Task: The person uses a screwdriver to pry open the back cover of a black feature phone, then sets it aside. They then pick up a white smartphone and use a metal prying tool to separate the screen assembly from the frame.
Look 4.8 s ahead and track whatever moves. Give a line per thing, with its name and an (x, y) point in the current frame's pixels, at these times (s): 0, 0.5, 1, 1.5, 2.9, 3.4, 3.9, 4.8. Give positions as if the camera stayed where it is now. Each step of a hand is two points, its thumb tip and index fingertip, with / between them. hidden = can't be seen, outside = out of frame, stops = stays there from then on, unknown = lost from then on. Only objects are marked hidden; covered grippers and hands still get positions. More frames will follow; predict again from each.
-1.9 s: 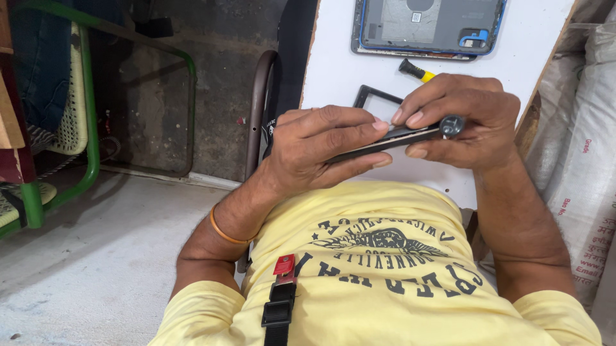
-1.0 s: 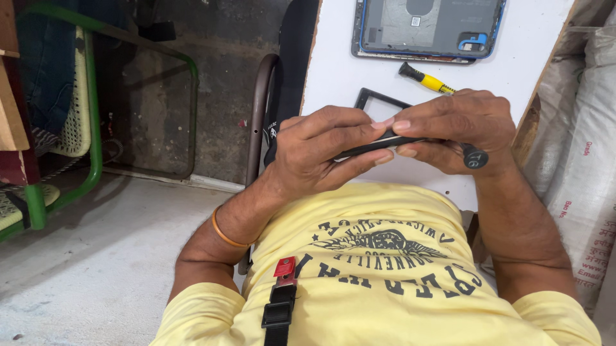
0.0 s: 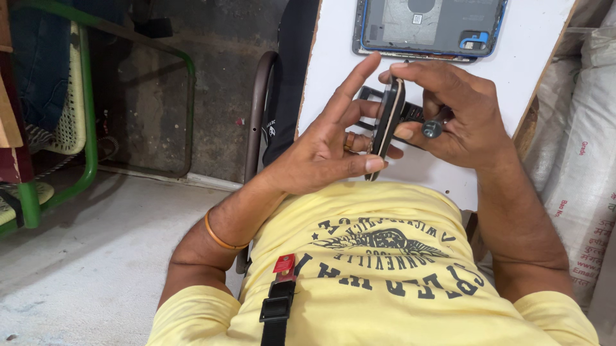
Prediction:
black feature phone with gold keys: (386, 125) (376, 113) (360, 96) (362, 101) (381, 118) (373, 127) (385, 138) (390, 121)
silver screwdriver with black cap: (436, 123) (426, 115) (422, 147) (426, 146) (450, 132) (446, 138) (447, 140) (454, 135)
left hand: (382, 167)/(370, 64) (382, 143)/(354, 56) (350, 104)/(317, 52) (339, 101)/(315, 66) (366, 134)/(367, 111) (350, 101)/(367, 111) (374, 113)/(384, 134) (374, 140)/(368, 111)
right hand: (395, 135)/(403, 72) (387, 113)/(391, 60) (374, 135)/(386, 108) (382, 133)/(392, 101) (396, 140)/(403, 102) (395, 159)/(408, 95) (389, 161)/(407, 124) (407, 132)/(403, 107)

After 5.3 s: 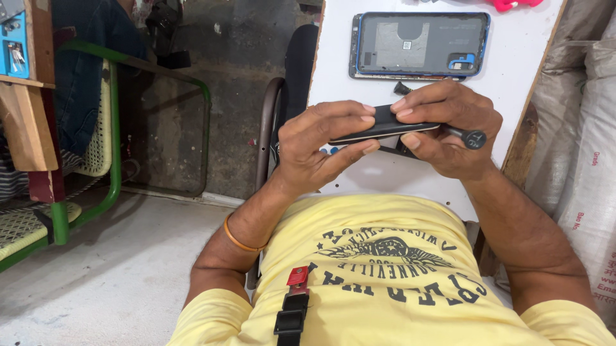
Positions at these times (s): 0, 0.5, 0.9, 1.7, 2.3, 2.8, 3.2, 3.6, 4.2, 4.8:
black feature phone with gold keys: (383, 125) (384, 119) (377, 116) (385, 116) (386, 131) (389, 139) (386, 139) (391, 137) (390, 127) (399, 120)
silver screwdriver with black cap: (457, 133) (461, 130) (462, 132) (452, 127) (450, 150) (454, 177) (451, 179) (450, 170) (444, 154) (492, 113)
left hand: (374, 148)/(367, 123) (362, 144)/(359, 118) (349, 136)/(349, 115) (370, 134)/(372, 112) (362, 139)/(370, 120) (365, 149)/(373, 132) (363, 155)/(370, 138) (371, 148)/(375, 128) (377, 140)/(380, 120) (365, 144)/(362, 117)
right hand: (404, 137)/(407, 116) (405, 136)/(411, 111) (410, 140)/(411, 108) (410, 122)/(407, 103) (398, 151)/(398, 121) (397, 163)/(402, 138) (395, 169)/(400, 148) (407, 153)/(405, 131) (402, 137)/(404, 117) (458, 114)/(446, 94)

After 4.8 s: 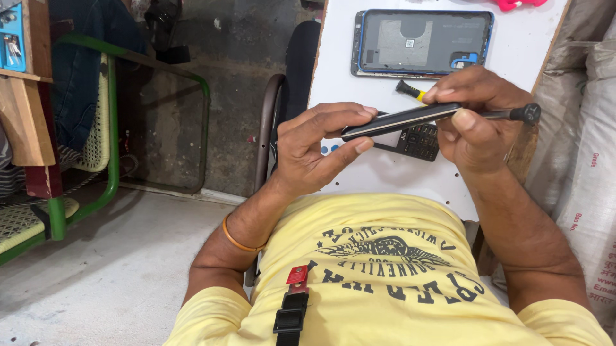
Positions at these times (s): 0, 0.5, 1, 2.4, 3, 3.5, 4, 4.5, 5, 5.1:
black feature phone with gold keys: (402, 120) (406, 126) (405, 128) (396, 115) (392, 112) (384, 106) (378, 105) (378, 113) (370, 117) (371, 117)
silver screwdriver with black cap: (496, 115) (499, 118) (500, 121) (455, 129) (448, 127) (446, 128) (455, 134) (457, 142) (448, 151) (448, 153)
left hand: (368, 144)/(366, 117) (375, 153)/(369, 125) (373, 154)/(369, 132) (378, 138)/(365, 110) (376, 133)/(373, 109) (365, 121)/(363, 97) (356, 120)/(356, 95) (360, 130)/(355, 108) (347, 129)/(348, 106) (345, 129)/(348, 106)
right hand: (461, 115)/(450, 95) (469, 119)/(454, 102) (467, 123)/(455, 102) (412, 121)/(432, 97) (406, 117)/(425, 101) (410, 112)/(414, 91) (424, 110)/(411, 82) (426, 118)/(409, 98) (414, 138)/(407, 105) (410, 137)/(403, 104)

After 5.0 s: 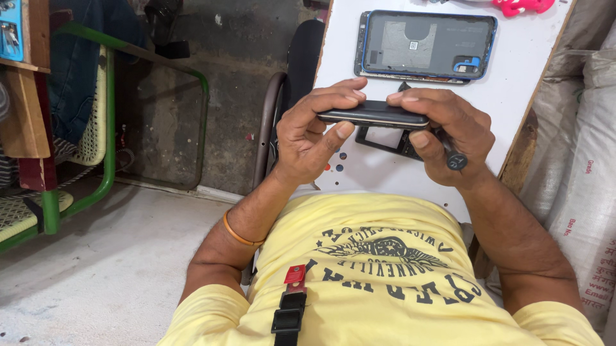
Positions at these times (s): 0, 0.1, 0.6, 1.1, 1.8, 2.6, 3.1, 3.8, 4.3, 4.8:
black feature phone with gold keys: (373, 115) (374, 115) (372, 117) (355, 97) (362, 94) (364, 99) (361, 78) (483, 22) (463, 39) (458, 22)
silver screwdriver with black cap: (449, 151) (450, 152) (451, 152) (445, 146) (415, 158) (411, 159) (423, 143) (527, 77) (532, 30) (557, 53)
left hand: (349, 127)/(351, 104) (348, 126)/(351, 104) (348, 128)/(352, 105) (335, 98)/(312, 60) (359, 105)/(343, 39) (361, 111)/(349, 40) (351, 93)/(326, 32) (362, 108)/(357, 73) (369, 103)/(366, 68) (363, 108)/(357, 96)
right hand: (416, 137)/(410, 104) (413, 135)/(406, 103) (413, 133)/(405, 110) (394, 136)/(394, 111) (368, 152)/(382, 123) (365, 159)/(380, 127) (387, 126)/(403, 82) (476, 68)/(488, 37) (497, 34)/(504, 12) (536, 52)/(538, 40)

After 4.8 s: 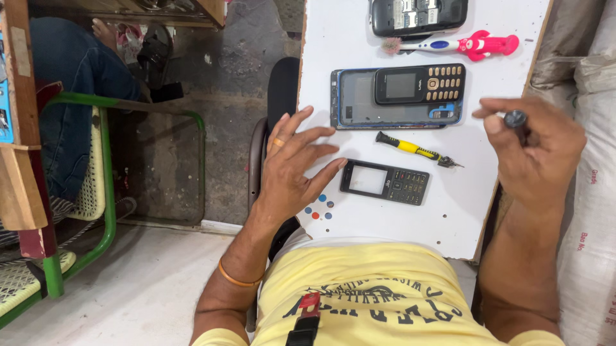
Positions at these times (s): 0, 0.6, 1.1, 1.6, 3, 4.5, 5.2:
silver screwdriver with black cap: (506, 117) (491, 118) (532, 98) (537, 103) (531, 99) (541, 92) (535, 94)
black phone with open back: (419, 14) (419, 14) (419, 14) (419, 14) outside (432, 10) (424, 34)
left hand: (343, 165)/(336, 154) (338, 165)/(332, 157) (351, 138)/(346, 120) (392, 69)/(396, 30) (337, 5)/outside (418, 22)/outside (341, 33)/(322, 0)
right hand: (487, 119)/(490, 103) (510, 142)/(494, 124) (538, 119)/(523, 106) (530, 120)/(512, 110) (531, 120)/(512, 112) (535, 117)/(514, 109) (535, 116)/(519, 103)

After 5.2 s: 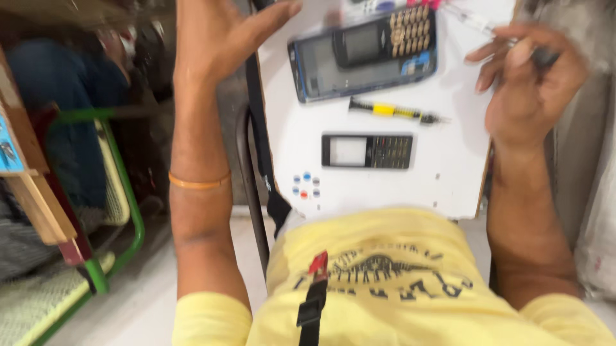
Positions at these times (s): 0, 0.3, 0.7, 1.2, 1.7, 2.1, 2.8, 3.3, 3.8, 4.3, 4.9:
silver screwdriver with black cap: (501, 35) (496, 38) (488, 38) (490, 33) (491, 31) (499, 34) (435, 76) (390, 111) stops
black phone with open back: outside outside (368, 17) (358, 6) outside (354, 8) stops
right hand: (519, 56)/(504, 43) (512, 50)/(499, 40) (506, 48)/(493, 41) (503, 47)/(491, 38) (501, 45)/(487, 43) (518, 49)/(498, 44) (415, 121)/(425, 94) (445, 68)/(484, 15) (498, 17)/outside (477, 20)/outside (495, 25)/outside

